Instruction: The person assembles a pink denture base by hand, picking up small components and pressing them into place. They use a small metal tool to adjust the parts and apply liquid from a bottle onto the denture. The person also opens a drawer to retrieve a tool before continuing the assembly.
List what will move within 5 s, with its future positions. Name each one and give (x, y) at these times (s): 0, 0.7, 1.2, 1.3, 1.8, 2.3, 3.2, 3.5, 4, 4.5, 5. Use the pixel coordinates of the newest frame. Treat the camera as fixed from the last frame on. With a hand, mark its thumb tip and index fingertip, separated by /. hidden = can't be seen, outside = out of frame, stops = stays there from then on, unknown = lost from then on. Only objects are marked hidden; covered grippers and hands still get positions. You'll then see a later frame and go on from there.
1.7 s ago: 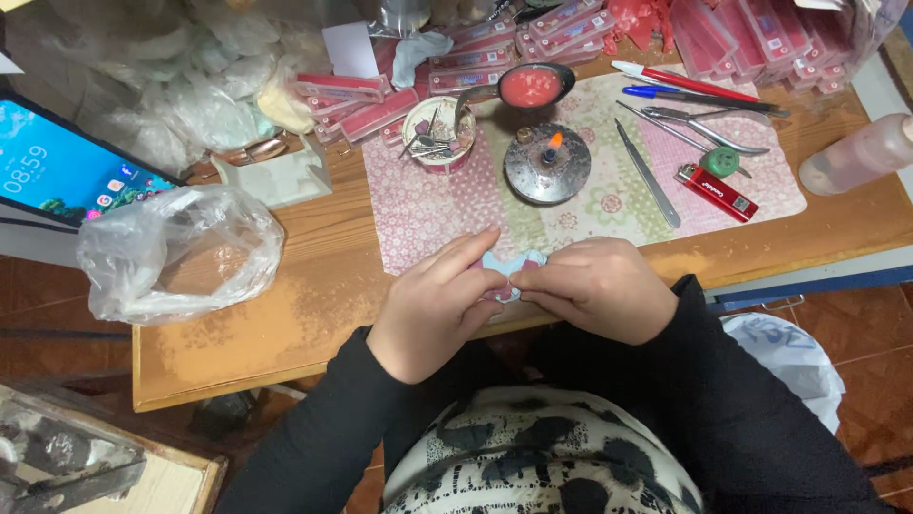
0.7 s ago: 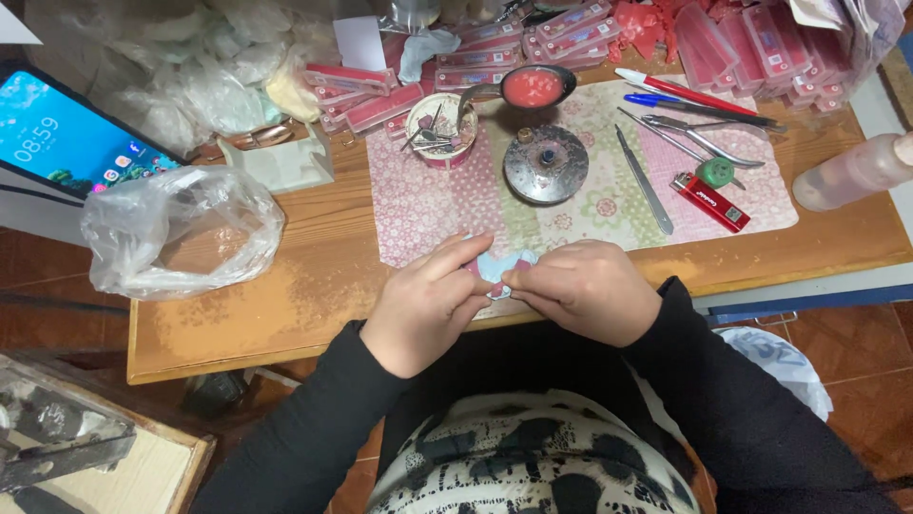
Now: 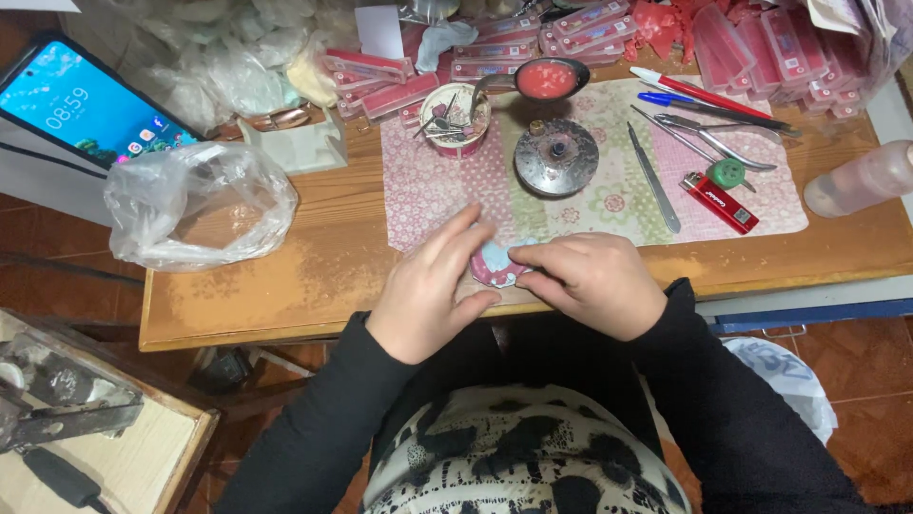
pink denture base on light blue dental cast: (498, 264) (493, 219) (490, 180) (487, 179) (484, 182) (488, 184) (486, 185) (487, 186) stops
translucent plastic squeeze bottle with nozzle: (862, 180) (862, 180) (826, 185) (714, 200) (613, 204) (612, 207) (611, 206) (611, 206) (623, 210) (544, 252) (532, 258)
left hand: (495, 300)/(484, 229) (503, 258)/(463, 171) (497, 222)/(454, 122) (495, 220)/(450, 120) (497, 221)/(446, 125) (500, 223)/(448, 131) (503, 227)/(443, 131) (503, 227)/(444, 129) (503, 226)/(443, 128) (507, 230)/(449, 132) (494, 226)/(453, 135)
right hand: (524, 284)/(518, 260) (848, 205)/outside (779, 199)/(832, 164) (710, 213)/(733, 169) (633, 205)/(622, 184) (624, 213)/(622, 183) (621, 218)/(621, 183) (621, 218)/(620, 183) (617, 242)/(637, 180) (538, 291)/(554, 221) (528, 295)/(546, 230)

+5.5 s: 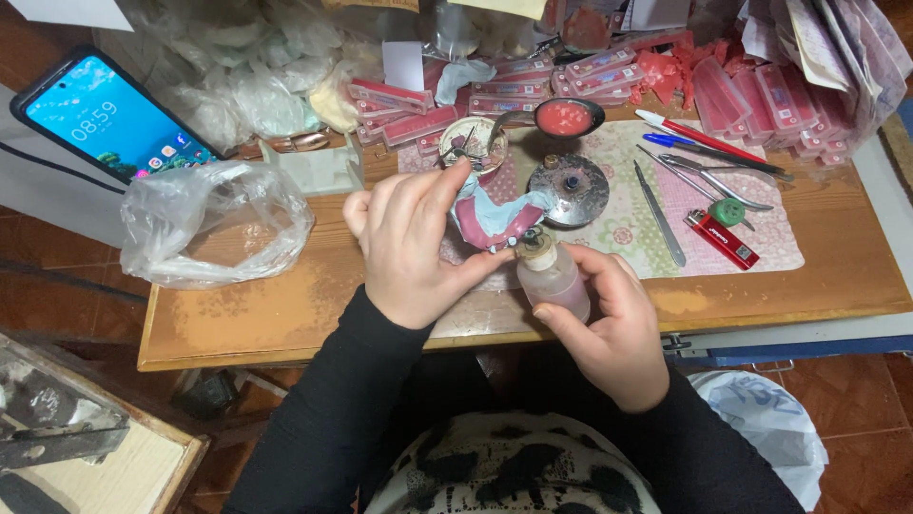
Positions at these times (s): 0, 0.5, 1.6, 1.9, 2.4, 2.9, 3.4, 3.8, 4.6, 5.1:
pink denture base on light blue dental cast: (495, 220) (494, 228) (494, 280) (497, 275) (485, 273) (491, 277) stops
translucent plastic squeeze bottle with nozzle: (551, 277) (673, 251) (843, 222) stops
left hand: (510, 257)/(461, 165) (503, 268)/(457, 177) (498, 329)/(461, 235) (486, 323)/(469, 253) (495, 308)/(486, 282) (495, 311)/(493, 291) (489, 313)/(480, 285) (482, 314)/(478, 295) (481, 316)/(471, 289) (480, 320)/(466, 237)
right hand: (539, 311)/(559, 253) (645, 278)/(693, 218) (805, 258)/(850, 234) (573, 275)/(586, 262) (514, 303)/(516, 272) (513, 311)/(501, 288) (510, 311)/(500, 288) (511, 317)/(498, 298) (516, 311)/(512, 283) (515, 312)/(508, 284)

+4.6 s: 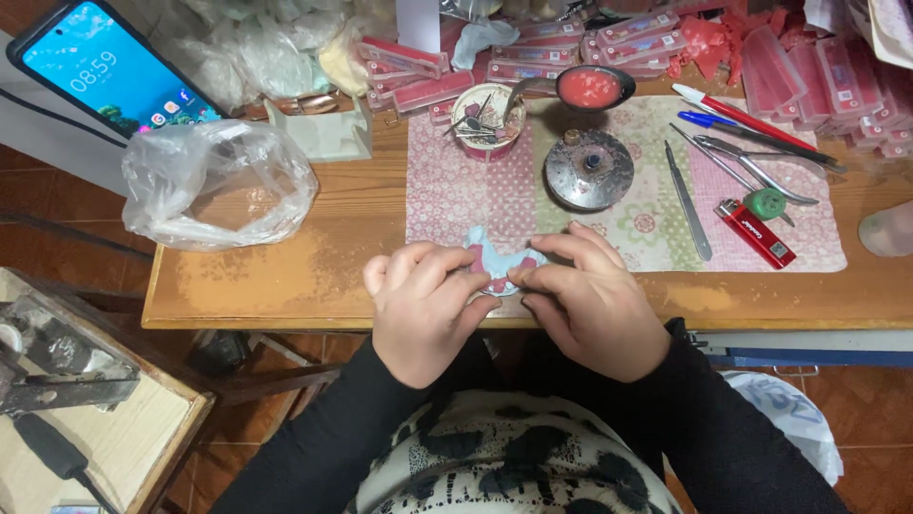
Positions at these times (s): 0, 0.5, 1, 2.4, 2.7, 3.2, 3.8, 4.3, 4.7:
pink denture base on light blue dental cast: (502, 267) (497, 271) (491, 264) (458, 221) stops
wooden drawer: hidden hidden hidden (697, 353) (694, 408) (694, 419) stops
pliers with red and black handles: hidden hidden hidden hidden (717, 370) (704, 371) (759, 410) (736, 425) (706, 417)
left hand: (491, 305)/(483, 277) (490, 309)/(480, 223) (507, 300)/(473, 214) (510, 432)/(506, 362) outside/(582, 465) outside (591, 379)/(583, 376) (624, 379)/(637, 375) (630, 387)/(652, 379)
right hand: (529, 302)/(526, 274) (527, 304)/(522, 274) (544, 276)/(566, 241) (698, 425)/(702, 402) outside (687, 416)/(721, 418) (751, 452)/(754, 440) (732, 464)/(742, 440) (754, 454)/(728, 429)

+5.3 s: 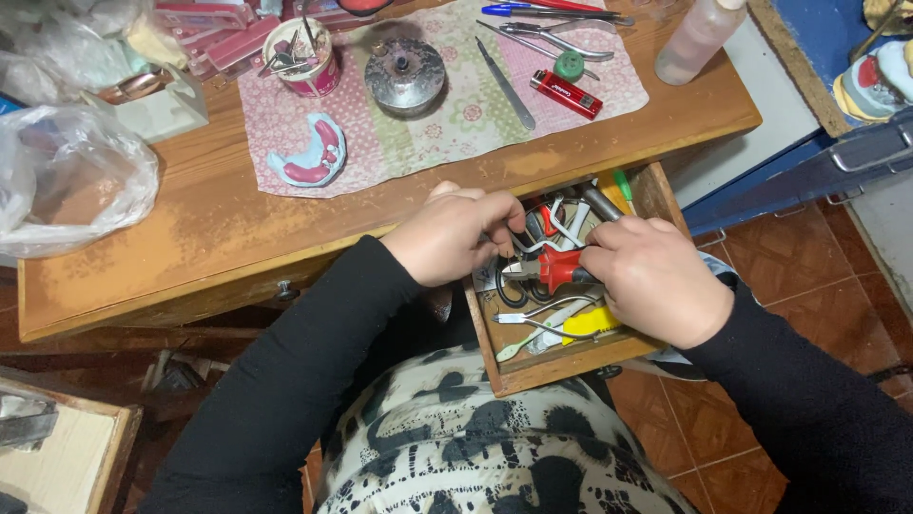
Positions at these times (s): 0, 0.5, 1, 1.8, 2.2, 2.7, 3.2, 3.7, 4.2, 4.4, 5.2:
pliers with red and black handles: (562, 267) (565, 261) (563, 261) (554, 260) (550, 262) (546, 261) (549, 262) (547, 258) stops
left hand: (495, 247)/(514, 226) (507, 251)/(508, 234) (504, 244)/(506, 231) (504, 250)/(507, 232) (507, 255)/(510, 242) (508, 252)/(512, 240) (508, 249)/(513, 234) (506, 258)/(504, 253) stops
right hand: (612, 283)/(592, 271) (611, 274)/(595, 266) (610, 272)/(592, 264) (599, 258)/(589, 245) (598, 270)/(574, 234) (589, 265)/(577, 245) (608, 271)/(595, 247) (601, 262)/(585, 250) stops

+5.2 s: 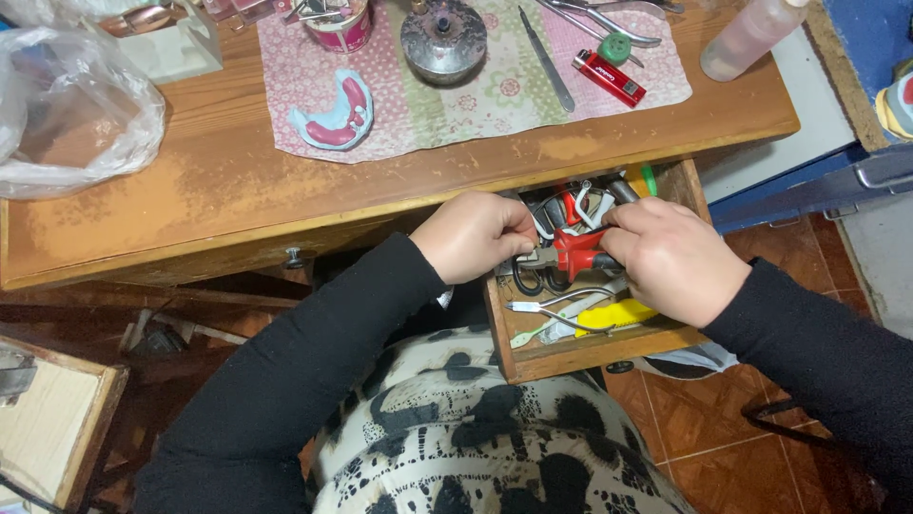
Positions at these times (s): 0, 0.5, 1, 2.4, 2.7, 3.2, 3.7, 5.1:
pink denture base on light blue dental cast: (332, 114) (332, 114) (332, 114) (332, 114) (332, 114) (332, 114) (332, 114) (335, 65)
translucent plastic squeeze bottle with nozzle: (750, 36) (750, 36) (750, 36) (750, 36) (750, 36) hidden hidden (496, 90)
wooden drawer: (599, 268) (599, 268) (599, 268) (606, 278) (590, 240) hidden hidden hidden
pliers with red and black handles: (579, 254) (577, 256) (581, 262) (585, 276) (585, 276) hidden hidden hidden
small piece of metal wire: hidden hidden hidden hidden (455, 242) (249, 131) (254, 97) hidden
left hand: (530, 246)/(527, 239) (528, 250)/(526, 241) (534, 261)/(524, 253) (540, 277)/(537, 265) (446, 249)/(448, 232) (236, 141)/(238, 126) (303, 161)/(283, 142) (348, 113)/(282, 5)
right hand: (629, 265)/(614, 250) (627, 268)/(613, 254) (625, 268)/(601, 238) (614, 380)/(609, 270) (603, 294)/(657, 217) (573, 203)/(663, 126) (741, 97)/(774, 61) (504, 86)/(508, 68)

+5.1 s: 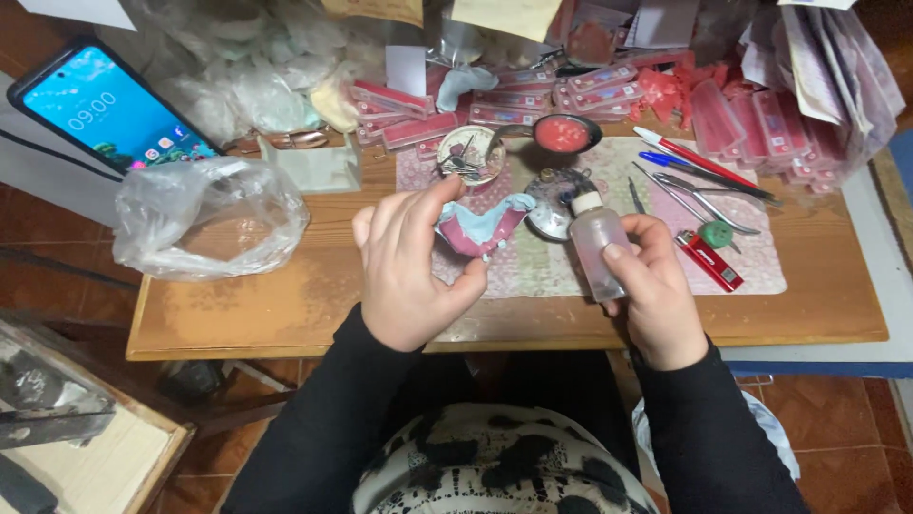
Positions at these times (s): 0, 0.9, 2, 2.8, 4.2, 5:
pink denture base on light blue dental cast: (481, 228) (479, 228) (484, 234) (485, 237) (477, 286) (477, 286)
translucent plastic squeeze bottle with nozzle: (601, 247) (601, 254) (549, 287) (551, 291) hidden hidden
left hand: (475, 261)/(453, 182) (471, 261)/(447, 183) (472, 266)/(450, 183) (474, 270)/(452, 187) (415, 302)/(385, 241) (394, 336)/(364, 258)
right hand: (610, 247)/(613, 227) (604, 265)/(620, 229) (541, 319)/(556, 263) (543, 319)/(558, 268) (778, 321)/(787, 318) (670, 323)/(720, 307)

